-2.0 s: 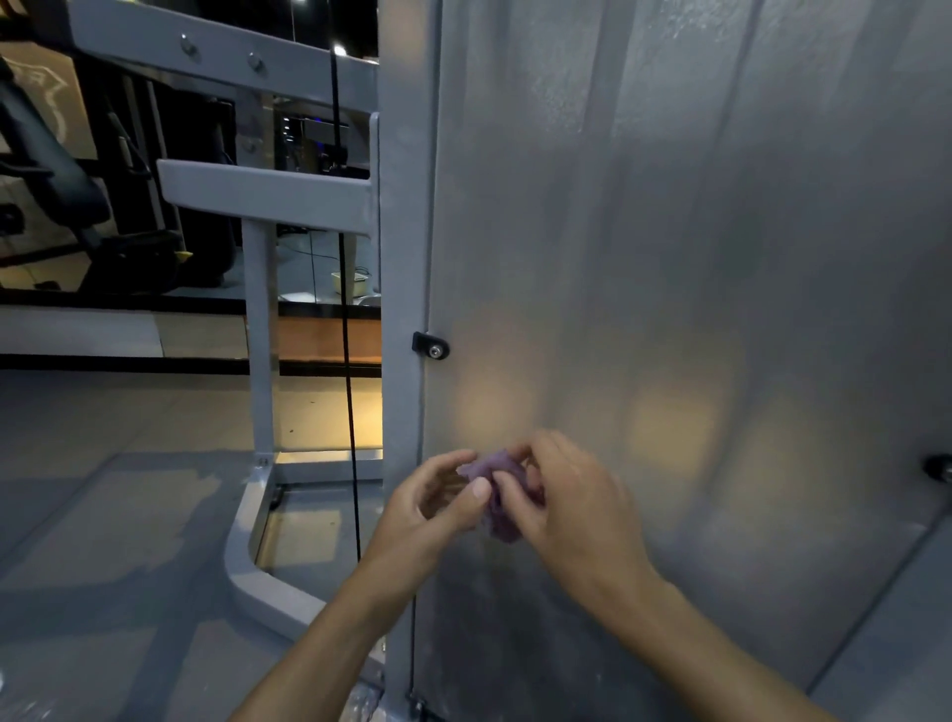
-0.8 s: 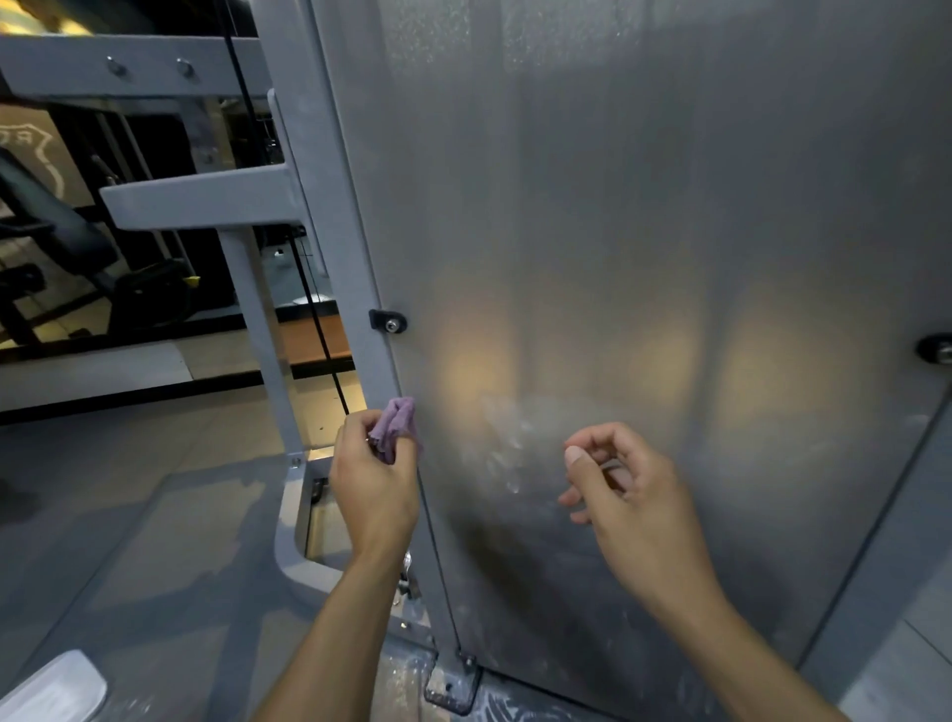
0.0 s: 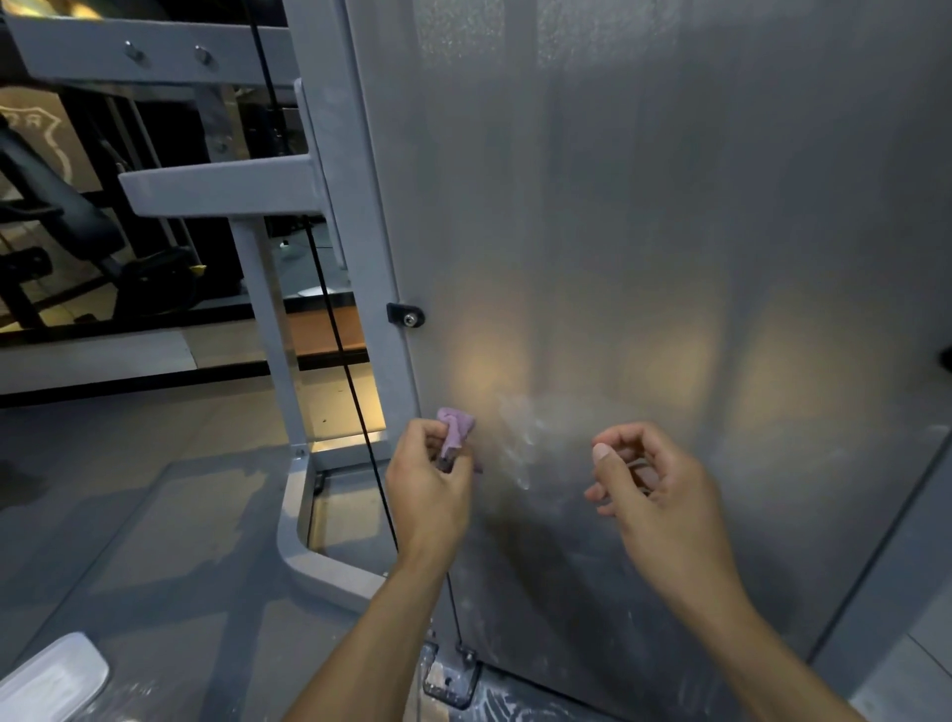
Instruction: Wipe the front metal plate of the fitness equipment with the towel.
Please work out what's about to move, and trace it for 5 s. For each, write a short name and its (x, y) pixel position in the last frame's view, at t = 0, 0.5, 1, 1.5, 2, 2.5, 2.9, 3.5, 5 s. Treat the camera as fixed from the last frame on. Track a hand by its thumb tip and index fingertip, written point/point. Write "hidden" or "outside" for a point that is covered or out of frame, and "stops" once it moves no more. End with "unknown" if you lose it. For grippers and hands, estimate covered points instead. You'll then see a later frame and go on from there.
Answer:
small purple towel: (455, 435) (468, 400) (523, 400) (544, 405) (556, 400) (587, 402) (657, 427) (646, 410) (946, 455)
left hand: (464, 439)/(457, 441) (477, 397)/(474, 399) (530, 404)/(525, 401) (549, 404)/(545, 401) (566, 388)/(552, 405) (597, 385)/(580, 413) (662, 406)/(644, 437) (646, 421)/(637, 422) (939, 463)/(946, 447)
right hand: (598, 444)/(596, 447) (663, 429)/(657, 430) (699, 437)/(698, 438) (739, 433)/(736, 430) (828, 436)/(823, 413) (859, 434)/(856, 416) (927, 433)/(928, 394) outside outside

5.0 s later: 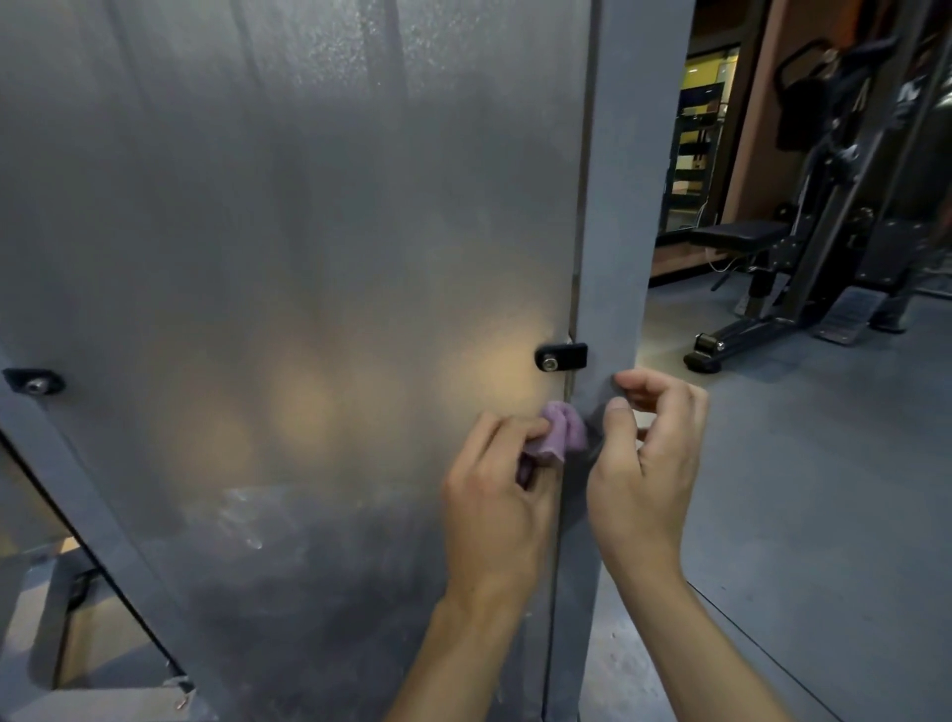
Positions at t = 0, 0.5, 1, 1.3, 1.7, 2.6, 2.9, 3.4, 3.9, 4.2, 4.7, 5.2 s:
small purple towel: (555, 435) (558, 419) (541, 403) (545, 530) (556, 440) (531, 539) (537, 435) (538, 412) (560, 440) (550, 577) (552, 529) (538, 551)
left hand: (553, 442)/(552, 429) (531, 426)/(540, 416) (516, 407)/(522, 400) (536, 533)/(539, 526) (529, 441)/(535, 437) (528, 547)/(529, 544) (511, 434)/(518, 431) (514, 404)/(515, 401) (542, 429)/(538, 438) (544, 592)/(539, 588) (552, 529)/(542, 530) (539, 556)/(538, 551)
right hand: (623, 401)/(619, 378) (654, 397)/(641, 386) (654, 403)/(636, 405) (639, 414)/(616, 422) (635, 424)/(607, 435) (614, 442)/(586, 459) (610, 440)/(587, 460) (593, 441)/(570, 463) (603, 442)/(581, 468) (602, 444)/(581, 466) (623, 427)/(601, 411) (607, 432)/(584, 425)

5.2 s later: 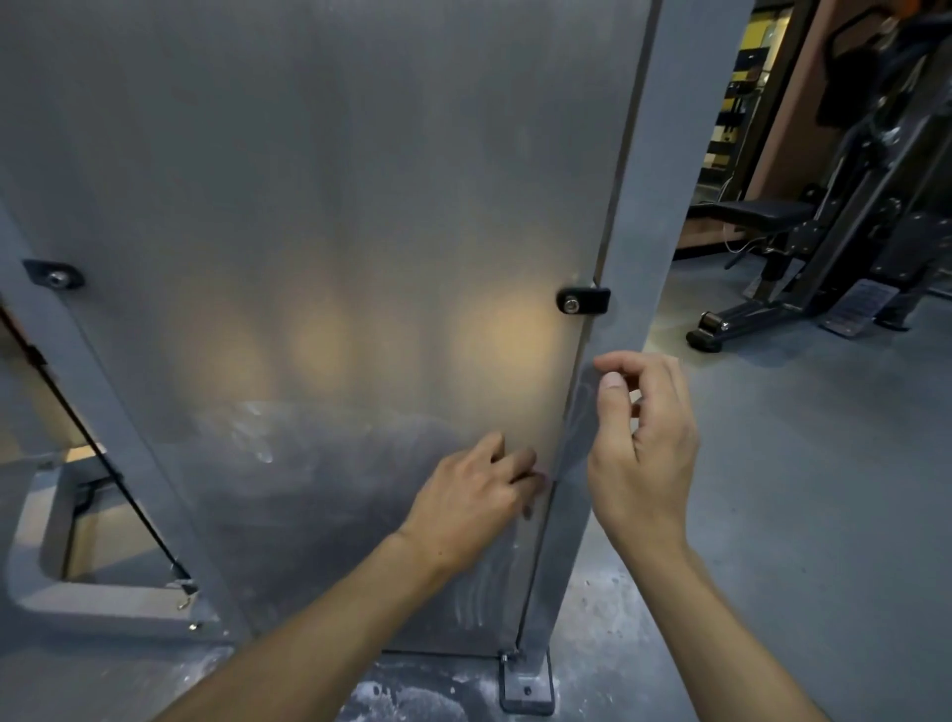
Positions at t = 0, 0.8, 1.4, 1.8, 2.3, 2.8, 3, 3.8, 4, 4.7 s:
small purple towel: (534, 488) (541, 349) (512, 387) (498, 440) (491, 456) (458, 494) (438, 392) (418, 491) (402, 414) (382, 421)
left hand: (535, 492)/(533, 488) (514, 327)/(515, 338) (493, 356)/(488, 372) (481, 429)/(482, 438) (487, 451)/(479, 458) (448, 494)/(449, 495) (426, 367)/(430, 377) (415, 493)/(408, 492) (401, 407)/(394, 407) (371, 410)/(374, 410)
right hand: (617, 377)/(596, 369) (599, 380)/(576, 375) (590, 385)/(567, 380) (573, 389)/(550, 386) (558, 389)/(535, 385) (553, 394)/(530, 393) (553, 392)/(530, 390) (517, 391)/(495, 391) (511, 393)/(489, 392) (488, 394)/(467, 397)

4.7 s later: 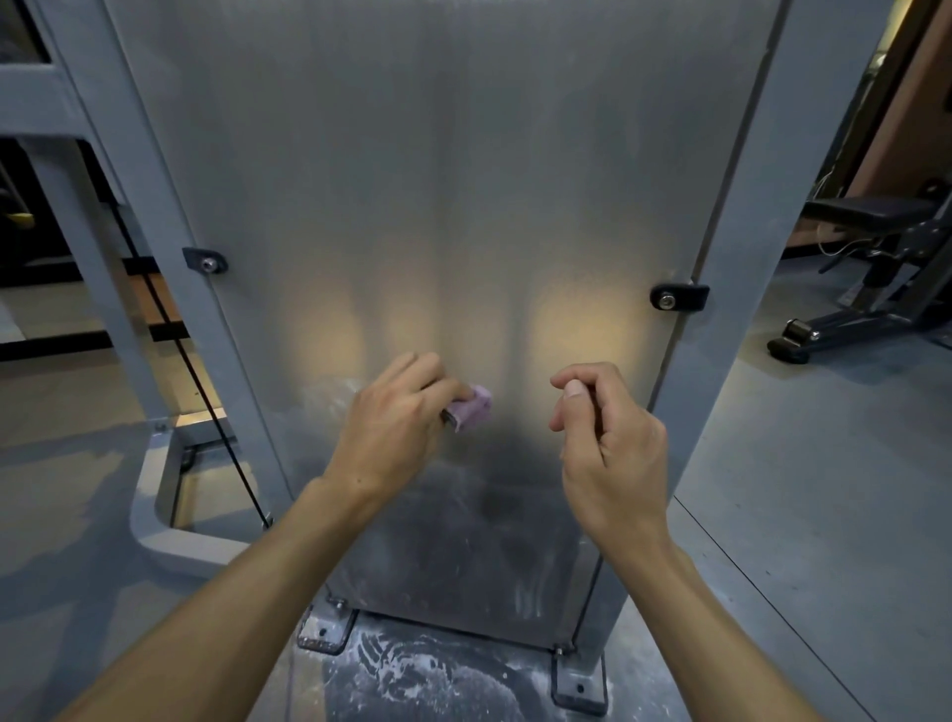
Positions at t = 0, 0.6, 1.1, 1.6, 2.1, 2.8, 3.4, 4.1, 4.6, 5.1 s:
small purple towel: (469, 406) (481, 458) (481, 470) (471, 489) (440, 392) (424, 447) (412, 462) (316, 403) (322, 368) (372, 420)
left hand: (459, 395)/(461, 396) (484, 450)/(476, 453) (476, 462)/(476, 465) (463, 488)/(460, 489) (440, 371)/(428, 381) (429, 438)/(423, 439) (408, 459)/(407, 462) (321, 395)/(317, 380) (295, 370)/(308, 345) (354, 435)/(356, 424)
right hand: (578, 386)/(556, 388) (586, 382)/(562, 386) (581, 380)/(559, 384) (561, 384)/(541, 388) (563, 388)/(543, 390) (540, 393)/(520, 400) (507, 389)/(488, 395) (448, 390)/(434, 398) (410, 387)/(394, 398) (409, 381)/(397, 392)

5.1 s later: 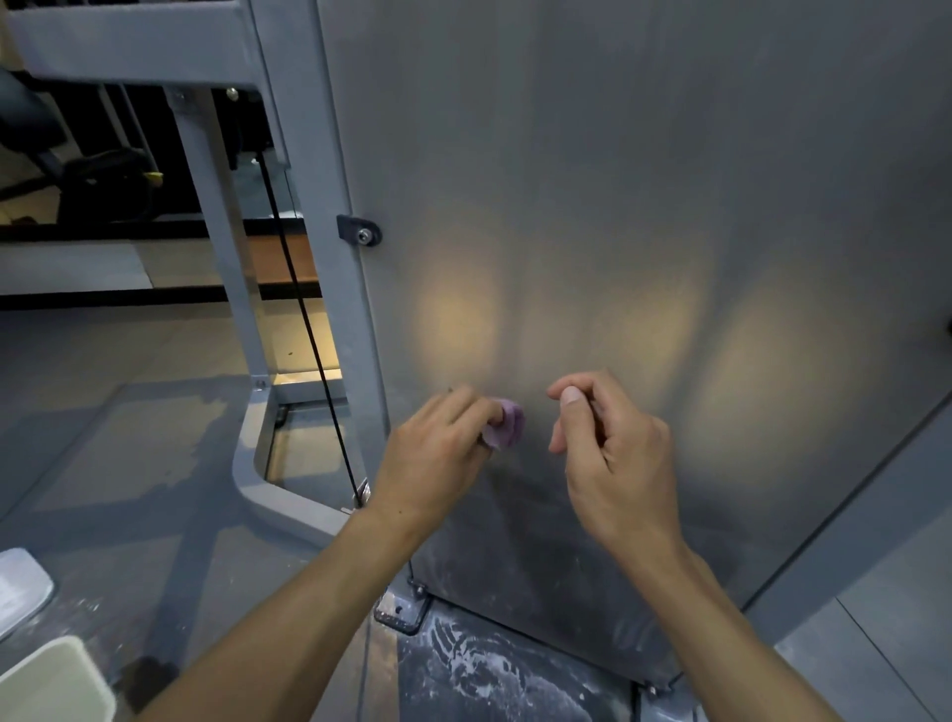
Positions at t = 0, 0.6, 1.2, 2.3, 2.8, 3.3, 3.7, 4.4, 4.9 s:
small purple towel: (503, 423) (493, 456) (496, 477) (518, 484) (467, 484) (430, 467) (429, 414) (408, 433) (399, 439)
left hand: (481, 436)/(486, 425) (481, 454)/(482, 447) (489, 475)/(485, 471) (509, 482)/(500, 479) (476, 475)/(449, 482) (442, 462)/(418, 469) (436, 414)/(410, 421) (412, 432)/(393, 438) (392, 448)/(391, 448)
right hand: (574, 392)/(556, 402) (595, 400)/(574, 408) (615, 399)/(594, 407) (603, 404)/(583, 412) (590, 404)/(569, 412) (579, 404)/(558, 412) (563, 403)/(545, 409) (548, 408)/(530, 418) (551, 411)/(533, 421)

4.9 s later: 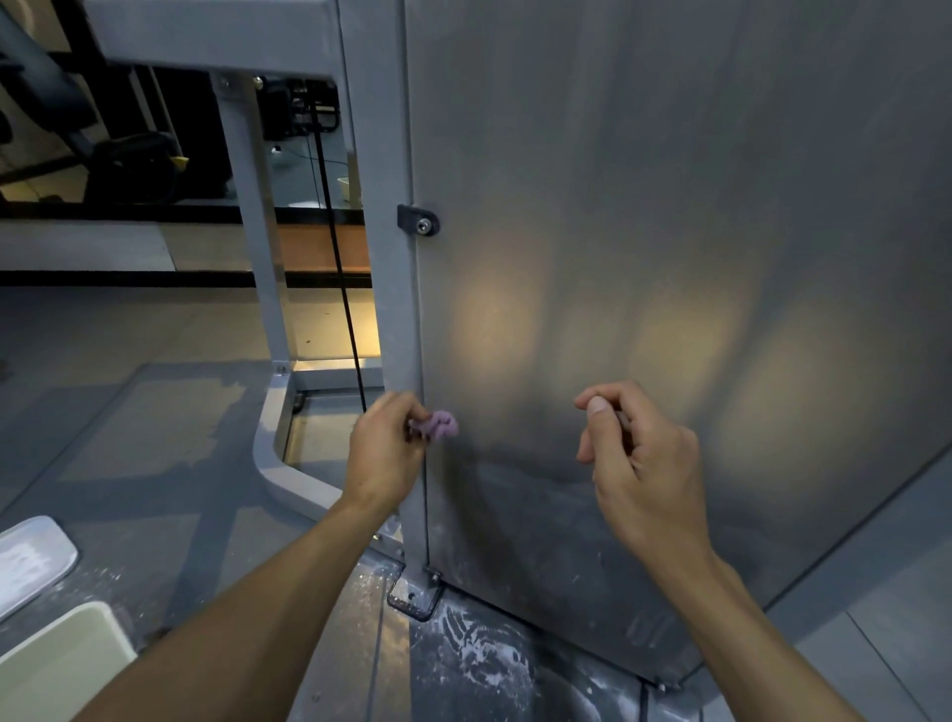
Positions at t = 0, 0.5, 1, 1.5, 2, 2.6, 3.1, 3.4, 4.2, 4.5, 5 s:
small purple towel: (437, 426) (422, 442) (403, 445) (408, 465) (418, 467) (475, 471) (530, 493) (469, 478) (548, 496) (584, 508) (625, 524)
left hand: (429, 434)/(430, 433) (427, 440)/(409, 452) (406, 431)/(398, 452) (415, 455)/(406, 466) (426, 460)/(413, 463) (477, 482)/(466, 472) (527, 508)/(519, 493) (477, 473)/(464, 474) (550, 499)/(540, 498) (576, 518)/(576, 513) (605, 536)/(612, 523)
right hand: (601, 403)/(582, 411) (551, 458)/(544, 450) (586, 462)/(572, 453) (575, 456)/(559, 451) (566, 458)/(551, 454) (586, 456)/(572, 452) (599, 449)/(585, 448) (613, 441)/(597, 441) (675, 427)/(653, 428) (696, 426)/(671, 427) (714, 434)/(689, 434)

